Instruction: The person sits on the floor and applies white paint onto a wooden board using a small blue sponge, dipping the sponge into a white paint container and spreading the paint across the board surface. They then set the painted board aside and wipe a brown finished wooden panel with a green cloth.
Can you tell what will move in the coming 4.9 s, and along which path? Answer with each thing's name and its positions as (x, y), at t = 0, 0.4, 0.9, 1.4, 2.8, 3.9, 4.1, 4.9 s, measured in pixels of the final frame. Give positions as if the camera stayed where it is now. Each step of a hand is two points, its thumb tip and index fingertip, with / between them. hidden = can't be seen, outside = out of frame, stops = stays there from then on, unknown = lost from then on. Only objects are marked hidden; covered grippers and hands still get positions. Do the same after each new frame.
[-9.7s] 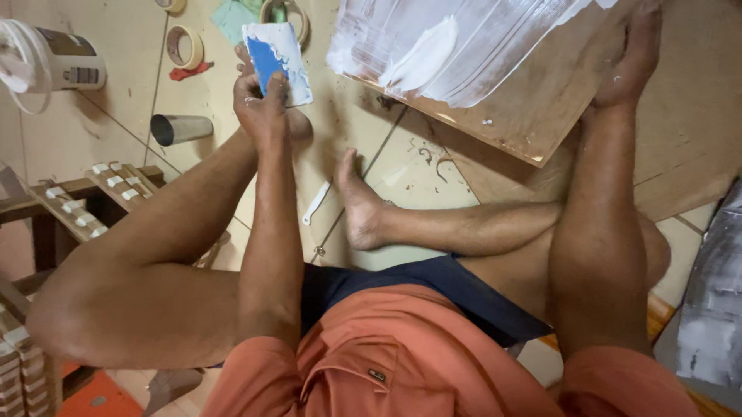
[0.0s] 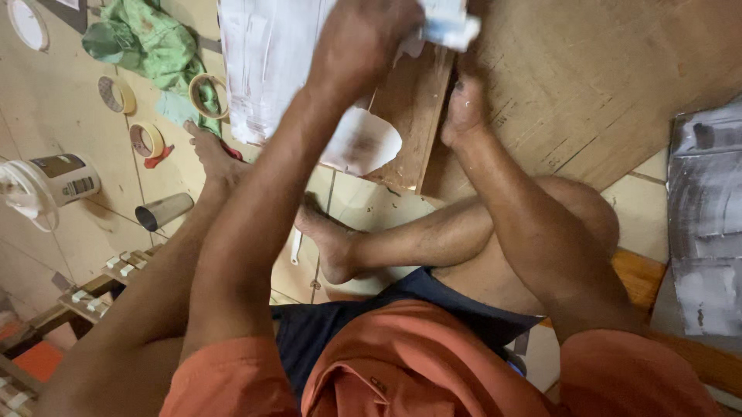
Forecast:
blue plastic paint spreader: hidden (321, 114) (255, 104) (349, 159) (256, 124) (307, 130) (363, 149) (376, 125)
wooden board coated with white paint: (330, 70) (350, 91) (360, 99) (352, 112) (364, 105) (363, 115) (353, 118) (347, 116)
right hand: (467, 41)/(429, 46) (469, 40)/(427, 35) (476, 38)/(441, 36) (471, 40)/(438, 42) (479, 40)/(445, 32) (476, 41)/(448, 45) (473, 43)/(446, 50) (470, 49)/(440, 54)

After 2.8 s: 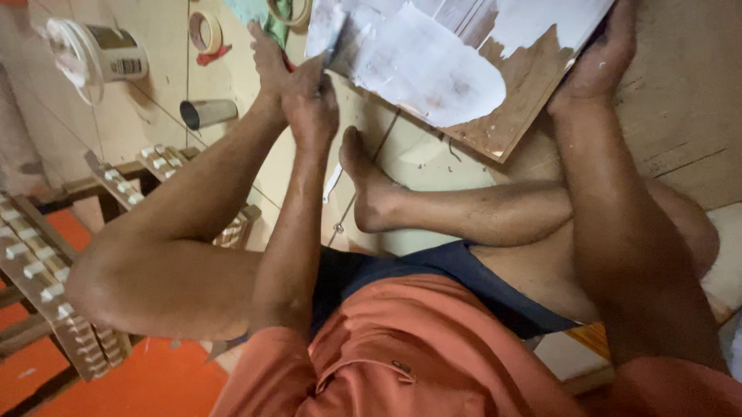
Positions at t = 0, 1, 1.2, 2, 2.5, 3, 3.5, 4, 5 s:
blue plastic paint spreader: (334, 41) (391, 60) (449, 96) (476, 71) outside (538, 88) (511, 46) (502, 108) (417, 126)
wooden board coated with white paint: (458, 49) (452, 60) (441, 60) (435, 56) (446, 43) (435, 45) (438, 23) (414, 36) (425, 56)
left hand: (326, 77)/(327, 51) (374, 97)/(373, 77) (419, 141)/(426, 114) (450, 109)/(458, 82) outside (477, 132)/(500, 104) (471, 81)/(484, 53) (465, 158)/(477, 131) (409, 144)/(408, 146)
right hand: outside outside (620, 0)/(581, 3) (612, 7)/(571, 6) outside outside outside (574, 0)/outside (592, 6)/outside

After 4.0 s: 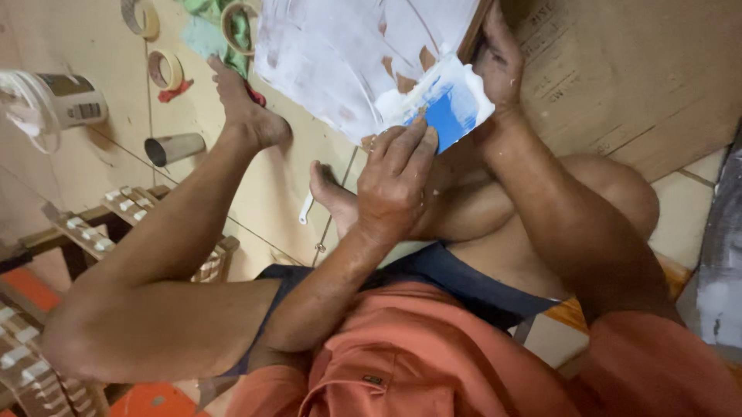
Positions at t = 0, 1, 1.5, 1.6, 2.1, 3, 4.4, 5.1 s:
blue plastic paint spreader: (452, 107) (380, 135) (390, 207) (365, 211) (320, 96) (337, 100) (358, 73) (421, 66)
wooden board coated with white paint: (365, 52) (379, 69) (384, 82) (387, 79) (387, 79) hidden (381, 70) (367, 52)
left hand: (426, 157)/(433, 129) (375, 153)/(375, 154) (379, 213)/(377, 214) (362, 221)/(358, 221) (313, 120)/(307, 105) (336, 125)/(325, 114) (355, 97)/(345, 84) (402, 99)/(404, 75)
right hand: (500, 9)/outside (516, 12)/outside (514, 17)/(484, 14) (520, 16)/(492, 9) (513, 15)/(480, 11) unknown

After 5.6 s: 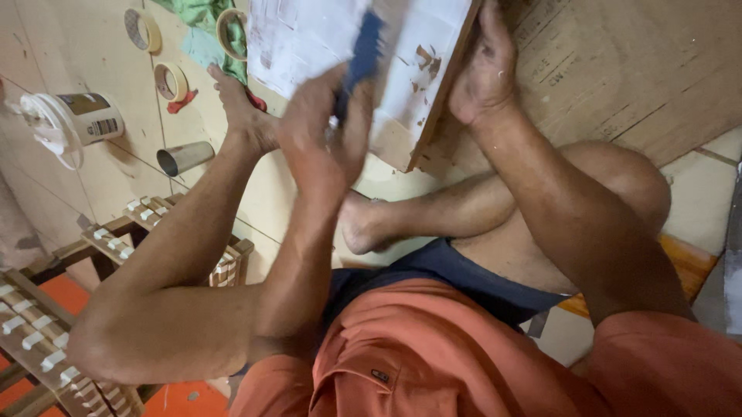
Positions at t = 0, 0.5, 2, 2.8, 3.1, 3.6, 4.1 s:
blue plastic paint spreader: (371, 52) (393, 25) (465, 78) (378, 91) (390, 141) (330, 191) (334, 100)
wooden board coated with white paint: (342, 49) (351, 35) (355, 26) (354, 35) (355, 50) (359, 61) (361, 50)
left hand: (365, 86)/(356, 68) (394, 65)/(389, 39) (208, 65)/(235, 78) (375, 121)/(324, 70) (393, 174)/(367, 133) (339, 222)/(302, 169) (333, 119)/(318, 87)
right hand: (494, 0)/outside (495, 2)/outside outside outside stops

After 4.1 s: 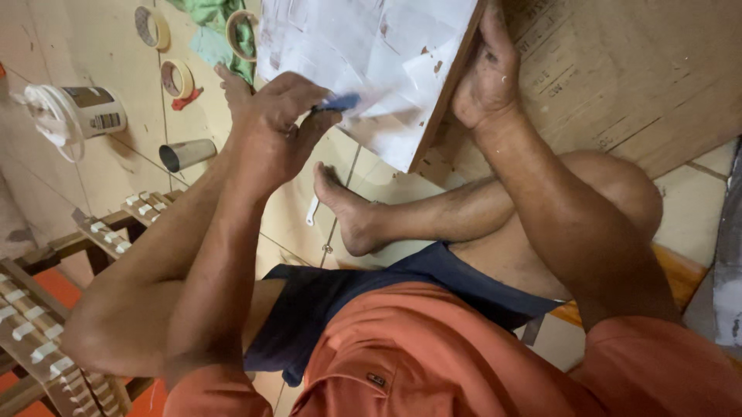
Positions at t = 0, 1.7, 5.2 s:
blue plastic paint spreader: (342, 102) outside hidden
wooden board coated with white paint: (369, 56) (393, 30) outside
left hand: (340, 120)/(327, 88) outside unknown
right hand: (496, 12)/outside (511, 7)/outside outside

